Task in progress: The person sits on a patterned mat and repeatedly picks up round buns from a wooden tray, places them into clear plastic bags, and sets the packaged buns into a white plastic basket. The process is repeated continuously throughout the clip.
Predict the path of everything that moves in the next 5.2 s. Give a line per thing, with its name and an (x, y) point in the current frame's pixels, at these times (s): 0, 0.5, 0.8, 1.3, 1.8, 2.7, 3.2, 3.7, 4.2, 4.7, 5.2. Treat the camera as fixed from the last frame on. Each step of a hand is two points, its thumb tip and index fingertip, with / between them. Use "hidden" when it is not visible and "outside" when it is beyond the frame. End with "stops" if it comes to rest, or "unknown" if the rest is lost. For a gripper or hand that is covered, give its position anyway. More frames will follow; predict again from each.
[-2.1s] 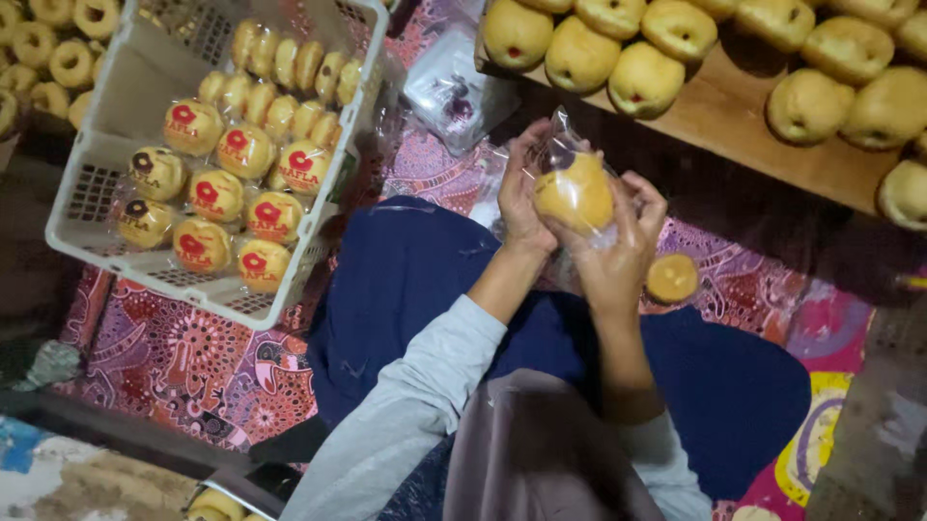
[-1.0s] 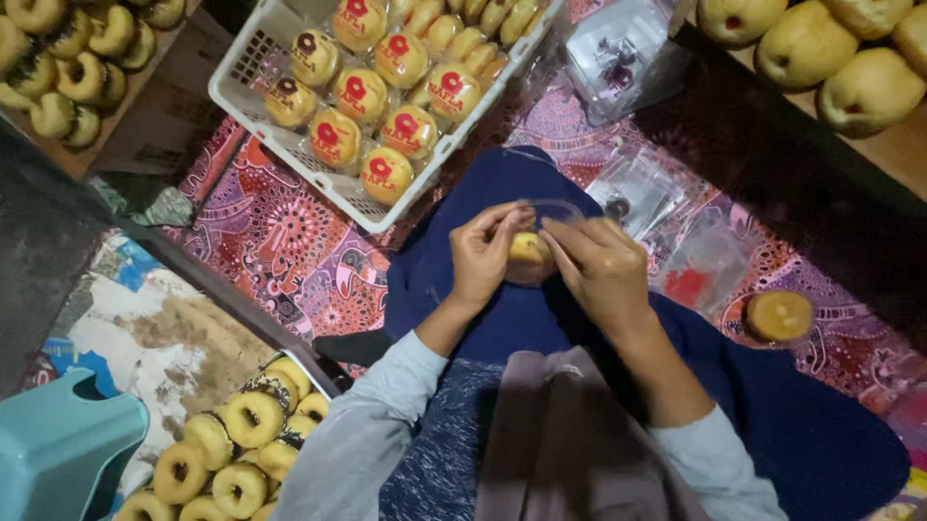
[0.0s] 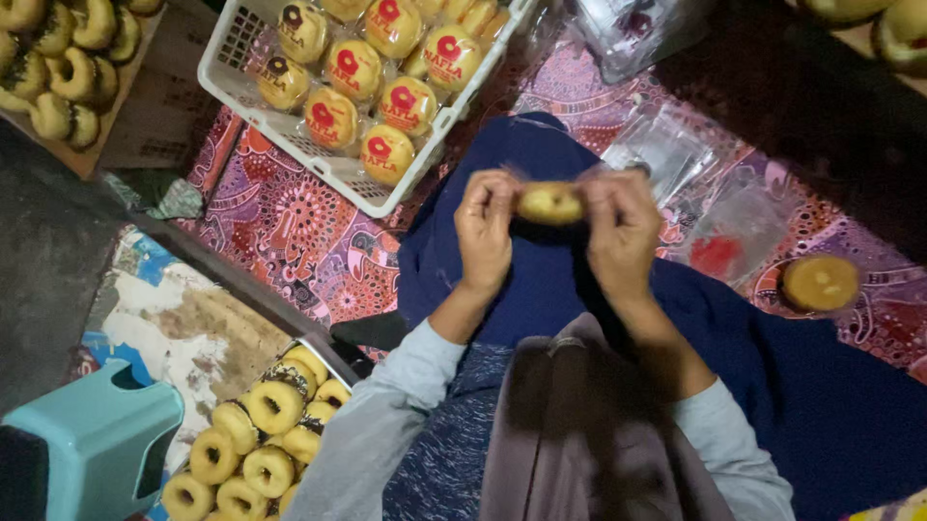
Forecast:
bagged bun with dark logo: (549, 203) (562, 194) (579, 162) outside (459, 6) stops
bagged golden bun: (820, 282) (820, 282) (820, 282) (793, 269) (731, 209) outside outside stops
clear plastic bag with dark logo: hidden hidden hidden hidden hidden (643, 167) (659, 133) (685, 163) (710, 189) (774, 147) (747, 46)
left hand: (509, 193)/(518, 203) (514, 198)/(506, 188) (513, 173)/(515, 143) outside (596, 40)/outside outside outside (696, 133)/(704, 116) (705, 167)/(723, 142) (742, 184)/(740, 107) outside/(695, 8)
right hand: (595, 192)/(585, 194) (581, 207)/(596, 188) (582, 201)/(603, 166) (747, 275)/(837, 238) (772, 219)/(762, 212) (666, 158)/(681, 150) (689, 132)/(697, 135) (731, 146)/(760, 107) (732, 184)/(735, 164) (741, 179)/(773, 115) outside

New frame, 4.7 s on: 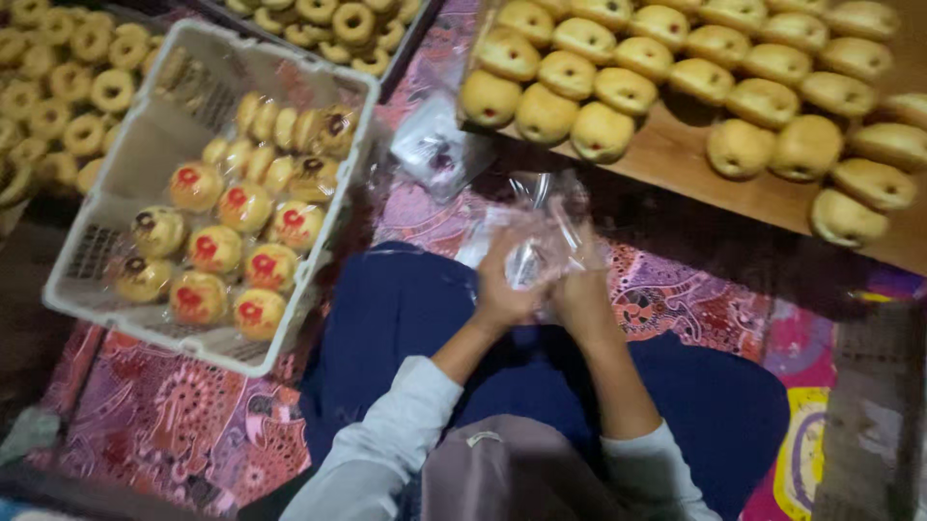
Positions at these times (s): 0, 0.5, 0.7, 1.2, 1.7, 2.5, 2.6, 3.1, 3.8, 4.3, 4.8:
round yellow bun: (701, 81) (706, 78) (666, 133) (483, 222) (445, 270) (392, 338) (402, 338) (390, 313) (639, 293) (652, 311) (652, 311)
clear plastic bag with dark logo: (550, 239) (513, 179) (489, 176) (496, 210) (433, 319) (412, 317) (416, 325) (395, 309) (638, 294) (652, 311) (652, 311)
clear plastic bag with dark logo: hidden hidden hidden hidden hidden hidden hidden (476, 262) (530, 260) (517, 246) (523, 229)
left hand: (551, 265)/(521, 218) (456, 158)/(478, 159) (447, 165)/(472, 158) (527, 272)/(469, 234) (416, 328)/(420, 314) (386, 342)/(393, 328) (390, 351)/(371, 327) (366, 337)/(375, 343) (505, 254)/(510, 243) (527, 256)/(488, 218) (542, 275)/(543, 265)
right hand: (555, 261)/(552, 214) (679, 79)/(745, 76) (649, 145)/(707, 115) (492, 235)/(524, 193) (440, 328)/(444, 311) (442, 356)/(436, 317) (441, 350)/(436, 321) (437, 302)/(437, 307) (670, 276)/(671, 281) (530, 255)/(530, 251) (546, 264)/(548, 230)

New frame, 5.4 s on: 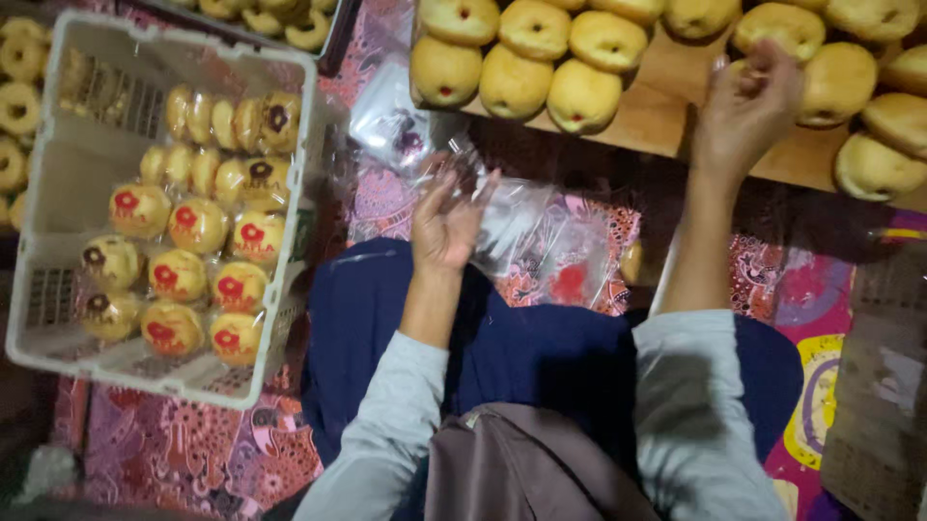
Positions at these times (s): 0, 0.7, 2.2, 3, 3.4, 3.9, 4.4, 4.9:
round yellow bun: (634, 262) (634, 262) (634, 262) (634, 262) (634, 262) (634, 262) (634, 262) (605, 246)
round yellow bun: (836, 82) (806, 71) (395, 355) (414, 325) (406, 336) (383, 282) (391, 248) (222, 132)
clear plastic bag with dark logo: (634, 262) (634, 262) (634, 262) (634, 262) (634, 262) (634, 262) (634, 262) (605, 246)
clear plastic bag with dark logo: (455, 174) (460, 191) (399, 336) (415, 307) (405, 327) (385, 280) (393, 247) (223, 131)
left hand: (448, 182)/(436, 156) (431, 183)/(442, 174) (352, 328)/(357, 318) (378, 366)/(382, 351) (351, 334)/(360, 328) (332, 326)/(331, 350) (355, 256)/(357, 235) (193, 138)/(142, 138)
right hand: (731, 78)/(764, 50) (770, 99)/(844, 93) (389, 345)/(395, 336) (427, 355)/(422, 313) (398, 314)/(390, 312) (406, 294)/(409, 303) (440, 304)/(419, 281) (579, 267)/(595, 216)

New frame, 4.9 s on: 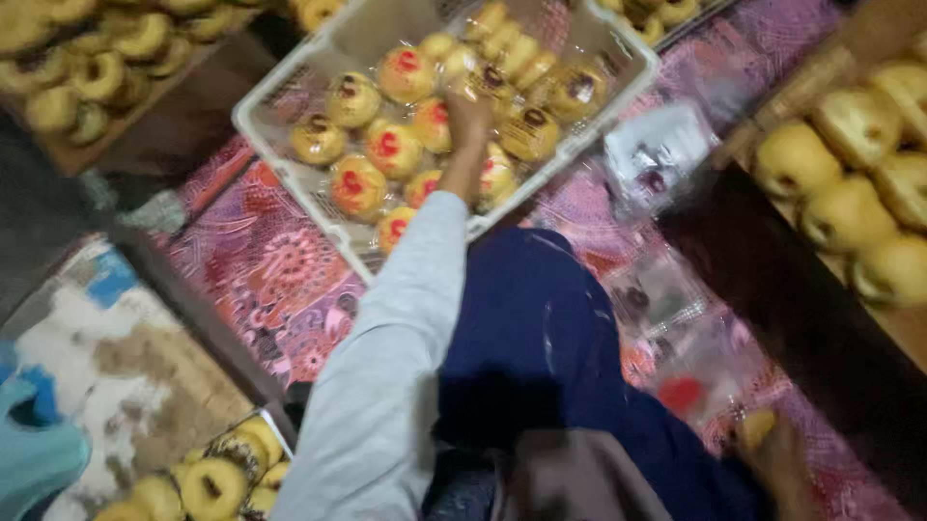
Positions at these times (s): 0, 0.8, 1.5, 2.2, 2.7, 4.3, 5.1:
round yellow bun: (756, 430) (690, 383) (505, 27) (542, 101) stops
round yellow bun: (484, 90) (480, 120) stops
round yellow bun: hidden hidden hidden hidden outside outside (745, 389)
clear plastic bag with dark logo: (756, 430) (690, 383) (505, 27) (542, 101) stops
clear plastic bag with dark logo: (484, 90) (480, 120) stops
clear plastic bag with dark logo: hidden hidden (656, 291) (669, 308) (676, 327) (688, 234) (684, 306)
left hand: (487, 89)/(449, 62) (687, 367)/(689, 334) (489, 37)/(486, 56) (656, 288)/(666, 282) (666, 337)/(672, 330) (629, 207)/(679, 212) (650, 265)/(696, 261)
right hand: (714, 428)/(765, 397) (689, 382)/(660, 391) (757, 388)/(768, 382) (750, 384)/(759, 373) (704, 336)/(734, 322) outside (702, 384)/(784, 367)

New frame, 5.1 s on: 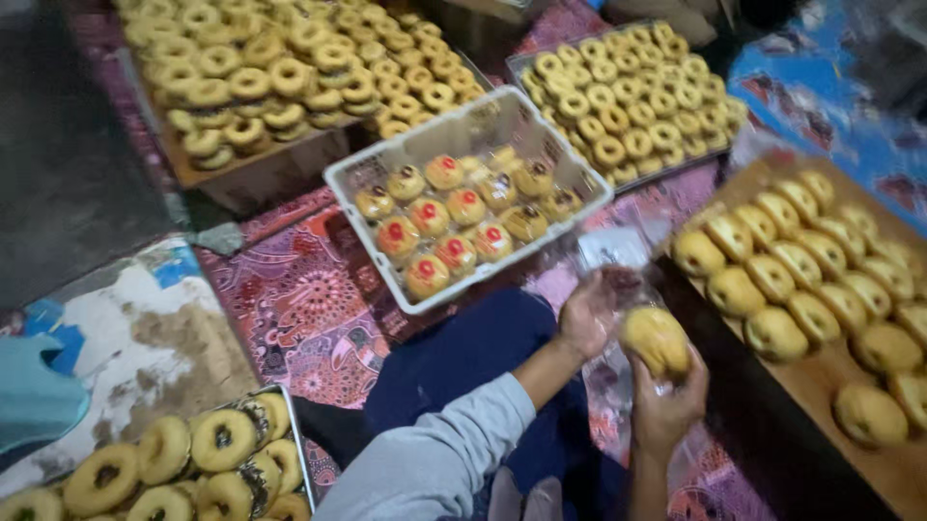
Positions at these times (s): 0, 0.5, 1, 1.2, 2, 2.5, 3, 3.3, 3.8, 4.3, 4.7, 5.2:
round yellow bun: (655, 342) (685, 349) (640, 357) (618, 364) (533, 392) (545, 389) (521, 376) (512, 367) (537, 355) (687, 459) (689, 486) (689, 486)
clear plastic bag with dark logo: (620, 307) (682, 346) (642, 355) (594, 384) (533, 387) (545, 386) (521, 369) (516, 359) (536, 355) (684, 459) (688, 486) (688, 486)
clear plastic bag with dark logo: hidden hidden hidden hidden hidden hidden hidden hidden (678, 354) (678, 354) (634, 349) (654, 354)
left hand: (597, 270)/(627, 270) (677, 369)/(671, 348) (623, 447)/(634, 407) (586, 383)/(593, 386) (534, 348)/(537, 347) (548, 367)/(553, 366) (512, 337)/(498, 308) (480, 327)/(494, 336) (504, 332)/(501, 344) (623, 366)/(643, 351) (620, 372)/(622, 365) (605, 358)/(608, 354)
right hand: (630, 350)/(681, 336) (664, 355)/(712, 348) (638, 375)/(652, 350) (597, 387)/(601, 376) (542, 355)/(548, 320) (566, 365)/(571, 333) (537, 384)/(535, 367) (550, 364)/(538, 353) (557, 349)/(561, 367) (716, 469)/(713, 472) (659, 398)/(661, 398) (669, 400)/(674, 394)

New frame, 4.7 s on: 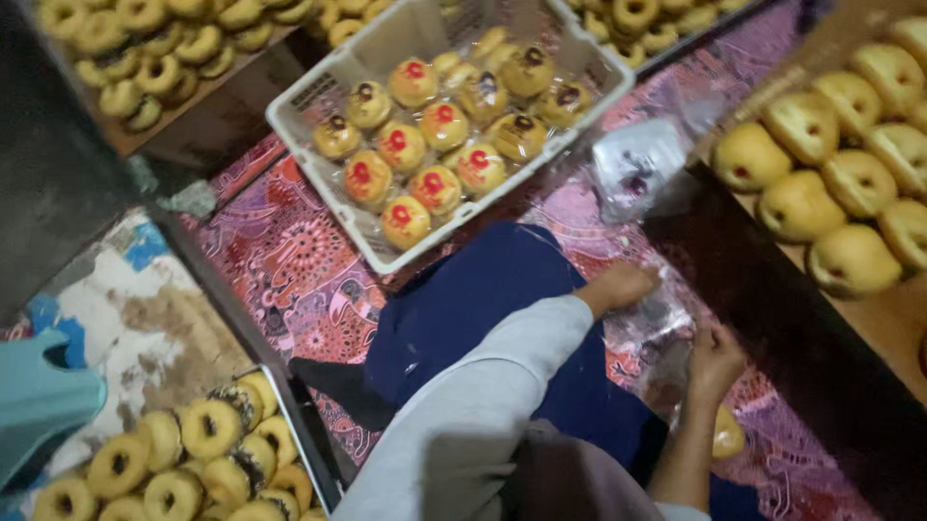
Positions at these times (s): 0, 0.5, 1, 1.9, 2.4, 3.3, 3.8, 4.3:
round yellow bun: hidden hidden hidden outside outside (724, 273) (557, 323) (548, 335)
clear plastic bag with dark logo: (652, 307) (679, 311) (808, 347) outside outside (800, 349) (585, 329) (580, 337)
left hand: (658, 299)/(661, 290) (641, 283)/(645, 278) (681, 288)/(672, 284) (754, 258)/(757, 237) (677, 184)/(709, 184) (693, 352)/(711, 329) (554, 298)/(557, 296) (534, 303)/(543, 297)
right hand: (704, 329)/(709, 327) (718, 329)/(726, 320) (711, 309)/(723, 293) (870, 343)/(892, 321) unknown

